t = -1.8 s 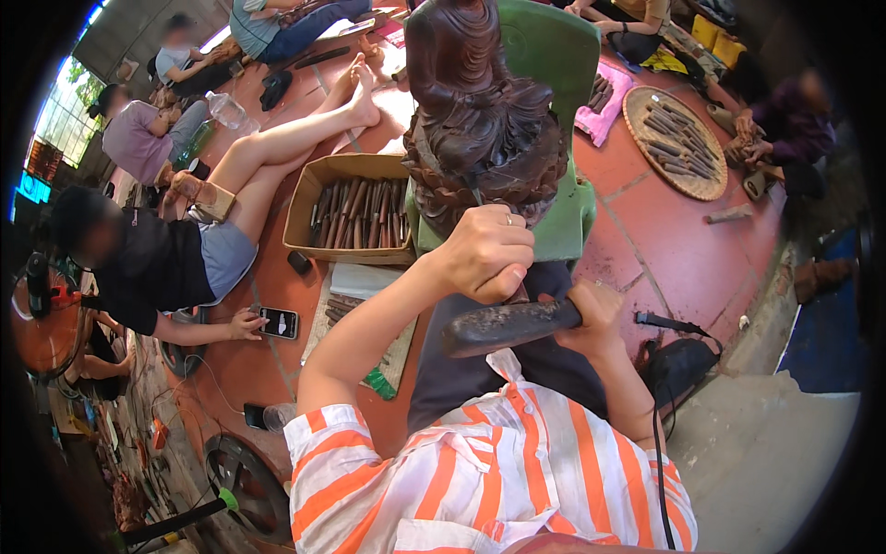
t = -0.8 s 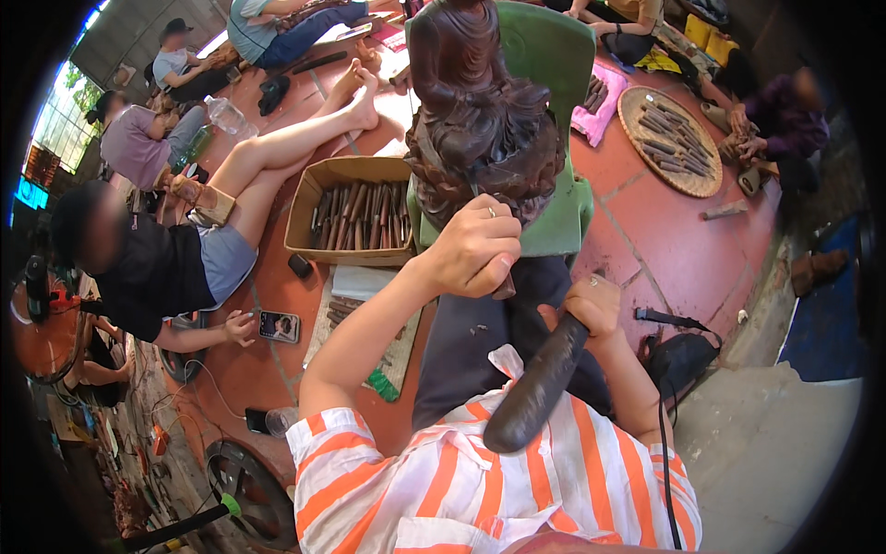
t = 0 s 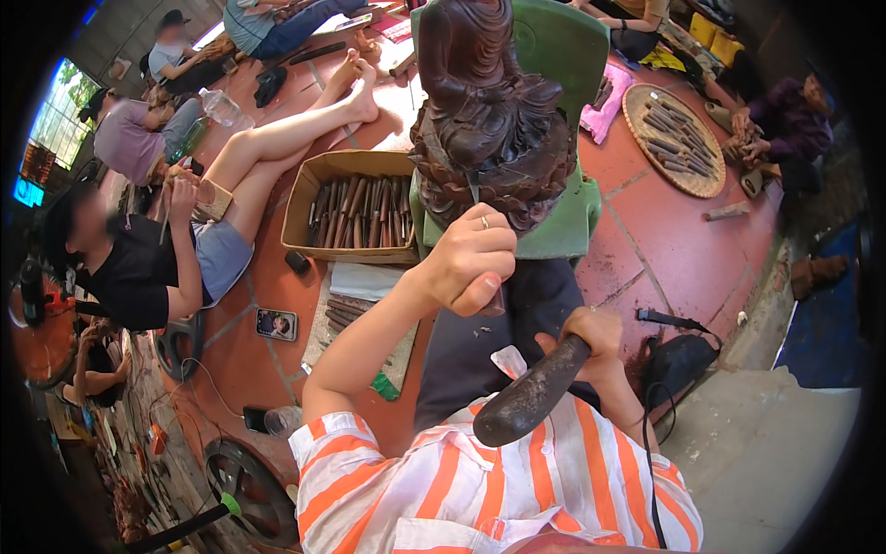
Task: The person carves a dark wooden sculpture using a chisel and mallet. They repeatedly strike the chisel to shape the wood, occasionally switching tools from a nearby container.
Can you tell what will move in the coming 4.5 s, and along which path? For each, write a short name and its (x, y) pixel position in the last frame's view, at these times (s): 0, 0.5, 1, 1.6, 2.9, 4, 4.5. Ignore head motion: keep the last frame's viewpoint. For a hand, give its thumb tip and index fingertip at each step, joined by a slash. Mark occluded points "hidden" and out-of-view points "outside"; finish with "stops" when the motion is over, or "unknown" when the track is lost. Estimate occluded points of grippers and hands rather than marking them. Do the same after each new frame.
dark wooden mallet: (540, 384) (512, 328) (501, 327) (488, 395) (560, 371) (579, 357) (588, 352)
wide-bladed chisel: (485, 252) (476, 254) (471, 254) (453, 248) (525, 244) (532, 243) (534, 235)
left hand: (502, 283)/(488, 276) (489, 278)/(479, 275) (483, 278)/(471, 271) (462, 277)/(451, 268) (560, 265)/(536, 260) (556, 251)/(534, 250) (557, 237)/(533, 241)
right hand: (540, 338)/(570, 337) (551, 314)/(579, 325) (549, 310)/(567, 321) (532, 336)/(546, 346) (563, 323)/(592, 329) (551, 294)/(576, 294) (554, 291)/(577, 289)

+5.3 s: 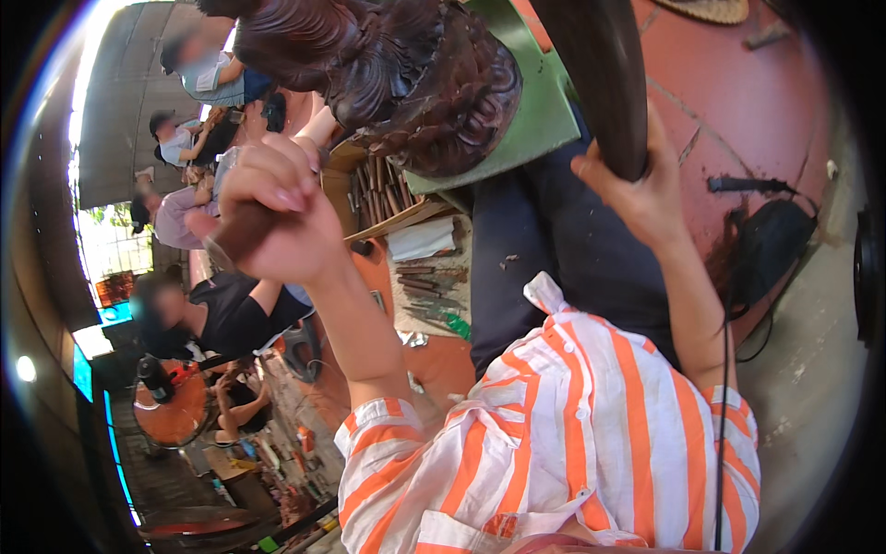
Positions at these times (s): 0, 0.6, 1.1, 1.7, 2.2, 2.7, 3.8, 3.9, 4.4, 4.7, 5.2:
dark wooden mallet: (602, 76) (456, 81) (426, 85) (384, 56) (423, 42) (396, 66) (433, 56) (408, 52) (408, 66) (387, 120) (395, 92)
wide-bladed chisel: (263, 208) (299, 140) hidden hidden (322, 109) (295, 162) (299, 129) (299, 124) (320, 152) (315, 160) (309, 171)
left hand: (185, 229)/(288, 213) (250, 129)/(316, 135) (277, 114)/(321, 103) (263, 95)/(322, 86) (269, 66)/(324, 90) (248, 145)/(302, 176) (274, 69)/(329, 82) (262, 90)/(310, 130) (273, 136)/(327, 160) (303, 131)/(298, 98) (229, 124)/(277, 138)
right hand: (576, 163)/(594, 128) (539, 158)/(546, 101) (482, 73)/(470, 42) (454, 61)/(455, 28) (508, 43)/(498, 9) (493, 67)/(482, 28) (501, 59)/(494, 27) (505, 66)/(501, 29) (494, 84)/(493, 39) (444, 94)/(441, 62) (471, 70)/(461, 47)

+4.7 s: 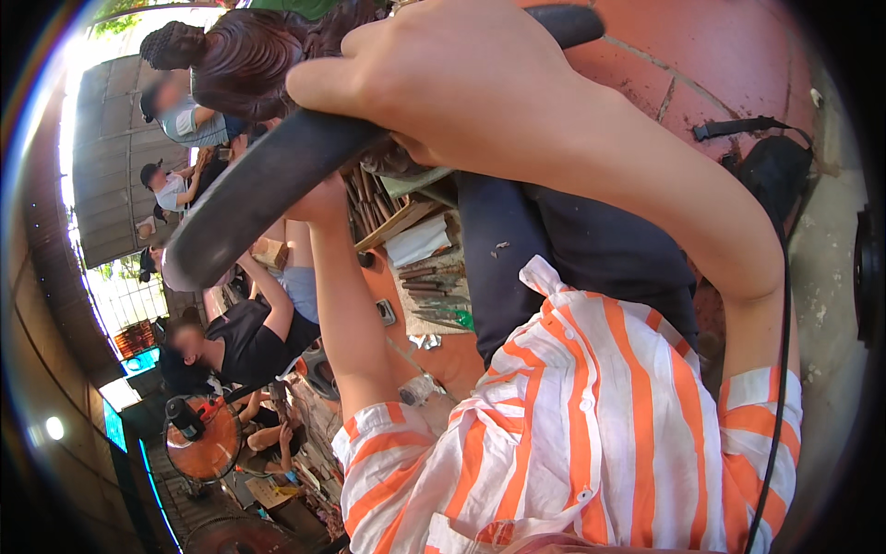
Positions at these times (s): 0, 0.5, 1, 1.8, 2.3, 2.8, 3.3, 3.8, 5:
dark wooden mallet: (318, 138) (320, 112) (290, 141) (294, 161) (264, 163) (284, 207) (303, 162) (564, 277) (500, 194)
wide-bladed chisel: (284, 188) (283, 199) (283, 209) hidden hidden hidden hidden (420, 187) (400, 158)
left hand: (272, 163)/(264, 133) (201, 171)/(246, 175) (248, 208)/(265, 160) (241, 190)/(263, 161) (224, 238)/(246, 181) (246, 222)/(294, 186) (220, 218)/(244, 182) (468, 196)/(448, 202) (417, 143)/(428, 157)
right hand: (367, 100)/(354, 72) (386, 71)/(369, 52) (361, 110)/(346, 68) (347, 108)/(340, 85) (336, 95)/(320, 72) (320, 147)/(315, 125) (376, 105)/(349, 80) (565, 186)/(560, 162) (520, 160)/(537, 155)

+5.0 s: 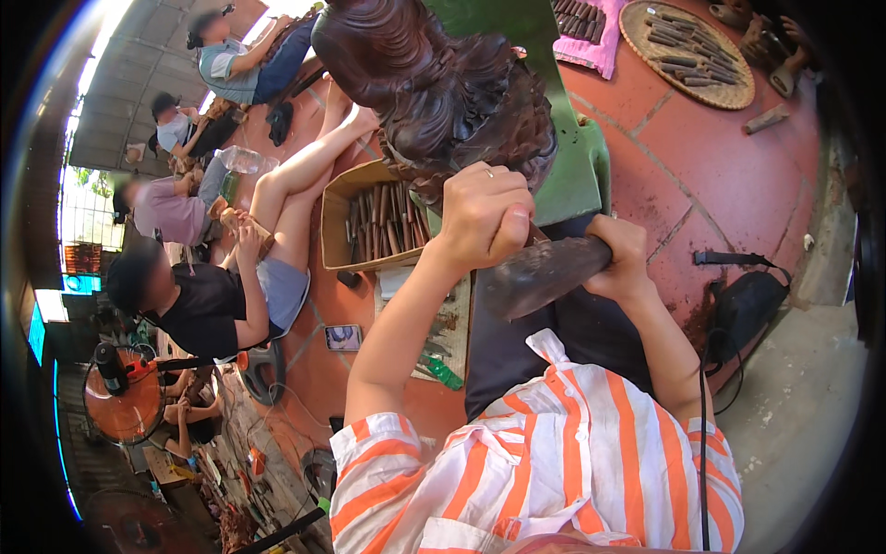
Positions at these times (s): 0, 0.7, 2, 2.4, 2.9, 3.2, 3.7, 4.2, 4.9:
dark wooden mallet: (551, 271) (584, 313) (610, 276) (611, 295) (548, 268) (573, 274) (596, 162) (542, 197) (546, 164)
wide-bladed chisel: (498, 211) (502, 231) (504, 275) (502, 227) (494, 205) (490, 238) (358, 174) hidden hidden
left hand: (529, 208)/(516, 219) (541, 243)/(518, 246) (557, 307)/(521, 278) (525, 227)/(508, 235) (515, 203)/(510, 219) (538, 287)/(520, 276) (297, 141)/(363, 186) (312, 147)/(357, 89) (344, 112)/(359, 81)
right hand: (576, 248)/(596, 250) (569, 261)/(600, 260) (583, 249)/(608, 247) (581, 260)/(604, 255) (568, 259)/(589, 253) (570, 264)/(593, 257) (615, 237)/(640, 197) (603, 242)/(619, 197) (597, 182)/(610, 152)

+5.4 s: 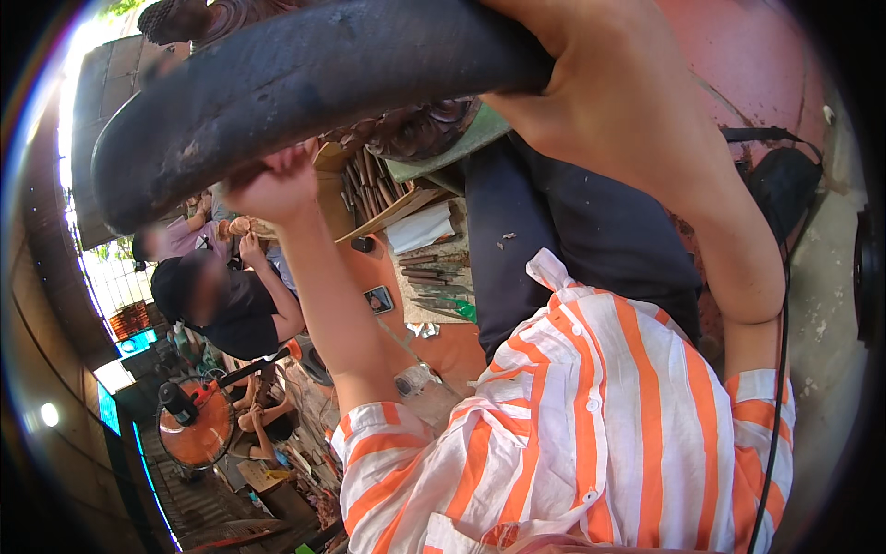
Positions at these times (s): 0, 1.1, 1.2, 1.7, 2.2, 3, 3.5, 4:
dark wooden mallet: (360, 62) (587, 79) (582, 116) (576, 147) (568, 100) (568, 161) stops
wide-bladed chisel: (263, 166) (290, 226) (322, 233) (341, 133) (326, 140) (300, 476) (302, 377) (437, 275)
left hand: (195, 157)/(239, 132) (263, 213)/(300, 205) (301, 188)/(321, 187) (324, 97)/(349, 104) (316, 108)/(333, 115) outside (294, 376)/(316, 356) (422, 259)/(425, 263)
right hand: (505, 77)/(480, 11) (618, 148)/(619, 122) (611, 176)/(613, 150) (595, 198)/(603, 174) (570, 168)/(581, 151) (590, 213)/(595, 183) (593, 211)/(597, 185) (591, 203)/(598, 185)

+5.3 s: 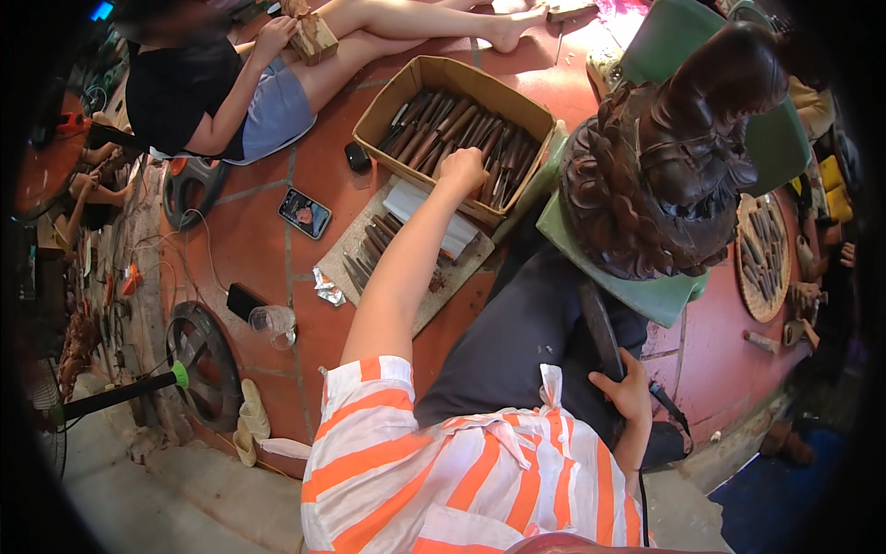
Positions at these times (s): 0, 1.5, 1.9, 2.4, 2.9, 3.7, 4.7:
dark wooden mallet: (604, 335) (647, 363) (693, 426) (664, 397) (663, 397) (659, 399) (646, 412)
long thin-bladed chisel: hidden (570, 216) (657, 428) (640, 312) (648, 311) stops
left hand: (484, 175)/(476, 170) (594, 261)/(601, 182) (647, 460)/(668, 452) (635, 394)/(619, 373) (644, 393)/(626, 373) stops
right hand: (592, 375)/(604, 366) (613, 403)/(634, 383) (639, 398)/(661, 394) (621, 386)/(637, 383) stops

